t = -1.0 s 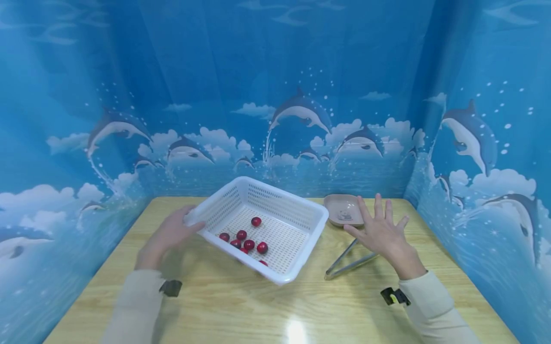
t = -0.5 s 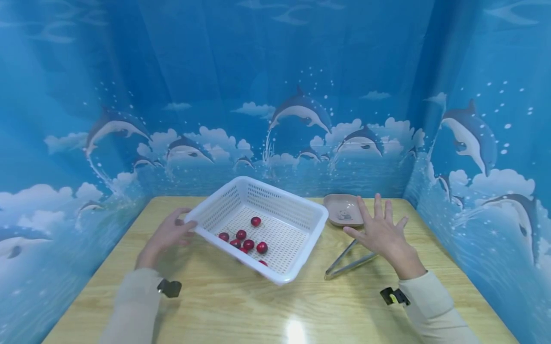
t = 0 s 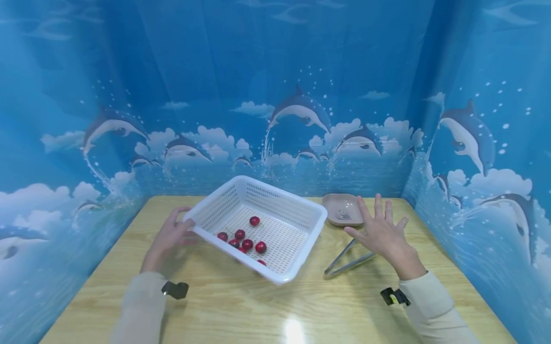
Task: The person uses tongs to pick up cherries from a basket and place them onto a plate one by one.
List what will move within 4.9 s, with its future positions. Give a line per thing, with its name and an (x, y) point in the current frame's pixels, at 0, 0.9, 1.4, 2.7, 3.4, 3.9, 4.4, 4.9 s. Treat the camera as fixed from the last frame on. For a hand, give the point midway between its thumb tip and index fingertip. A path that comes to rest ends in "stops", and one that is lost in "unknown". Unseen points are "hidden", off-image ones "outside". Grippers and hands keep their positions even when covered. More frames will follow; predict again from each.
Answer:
metal tongs: (355, 251) (355, 251) (355, 251) (357, 254) (364, 241) (364, 230) (361, 222) (354, 216)

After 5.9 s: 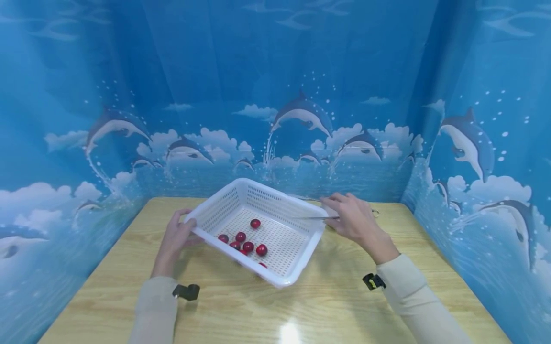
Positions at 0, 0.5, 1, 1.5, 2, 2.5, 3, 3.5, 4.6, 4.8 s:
metal tongs: (329, 209) (320, 209) (309, 207) (302, 205) (297, 205) (291, 204) (286, 202) (281, 203) (274, 205) (274, 205)
right hand: (321, 211) (313, 213) (305, 210) (297, 209) (291, 208) (283, 209) (277, 208) (275, 209) (271, 211) (271, 211)

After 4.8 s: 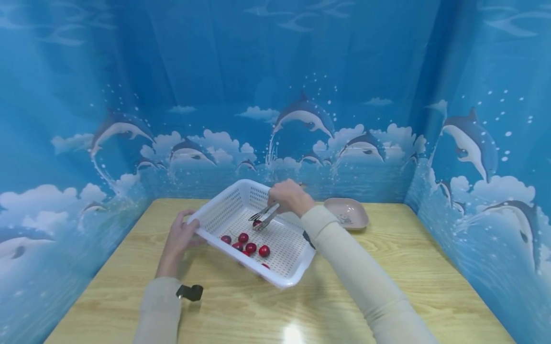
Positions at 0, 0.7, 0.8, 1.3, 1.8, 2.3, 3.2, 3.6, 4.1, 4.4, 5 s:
metal tongs: (276, 206) (288, 198) (291, 198) (304, 202) (313, 209) (320, 212) (324, 220) (328, 223) (329, 224) (332, 224) (343, 219)
dark red cherry: (257, 225) (257, 211) (258, 209) (264, 211) (270, 217) (275, 218) (279, 223) (281, 223) (283, 222) (285, 221) (298, 214)
right hand: (273, 212) (280, 202) (282, 202) (294, 206) (304, 215) (310, 216) (315, 226) (319, 229) (322, 229) (324, 228) (335, 222)

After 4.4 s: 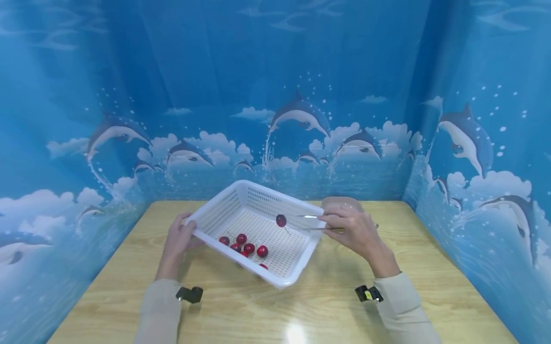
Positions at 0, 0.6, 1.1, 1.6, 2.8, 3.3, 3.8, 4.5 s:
metal tongs: (328, 223) (339, 218) (349, 216) (357, 213) (368, 211) (370, 216) stops
dark red cherry: (281, 221) (293, 213) (304, 209) (312, 204) (330, 201) (333, 206) (334, 208) (334, 211)
right hand: (321, 227) (331, 220) (343, 218) (349, 214) (362, 211) (363, 216) stops

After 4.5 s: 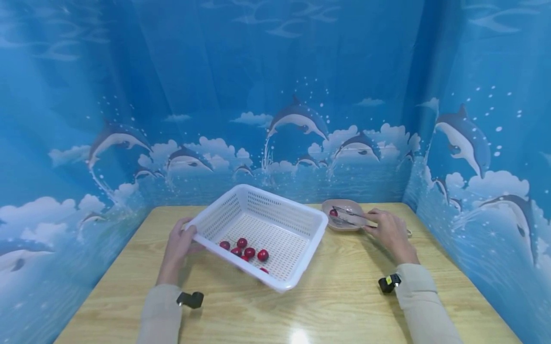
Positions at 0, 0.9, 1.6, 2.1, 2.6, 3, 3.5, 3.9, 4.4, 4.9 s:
metal tongs: (369, 222) (368, 223) (369, 214) (367, 208) (361, 209) (358, 210) (355, 211) (352, 212) (341, 214) (325, 213)
right hand: (361, 221) (361, 223) (363, 213) (360, 208) (354, 209) (350, 210) (345, 212) (341, 214) (330, 217) (316, 217)

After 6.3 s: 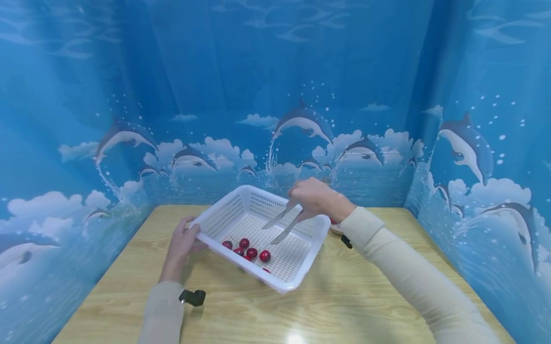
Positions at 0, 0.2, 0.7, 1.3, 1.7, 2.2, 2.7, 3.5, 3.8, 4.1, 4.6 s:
metal tongs: (297, 211) (293, 213) (286, 218) (279, 226) (278, 226) (282, 223) (286, 224) (296, 222) (301, 221) (304, 222) (309, 224)
red cherry: (265, 256) (265, 256) (265, 256) (259, 256) (257, 255) (257, 250) (255, 247) (256, 240) (259, 240) (261, 239) (264, 237)
right hand: (290, 219) (287, 222) (281, 227) (275, 234) (275, 234) (278, 230) (281, 229) (288, 227) (293, 228) (296, 228) (301, 228)

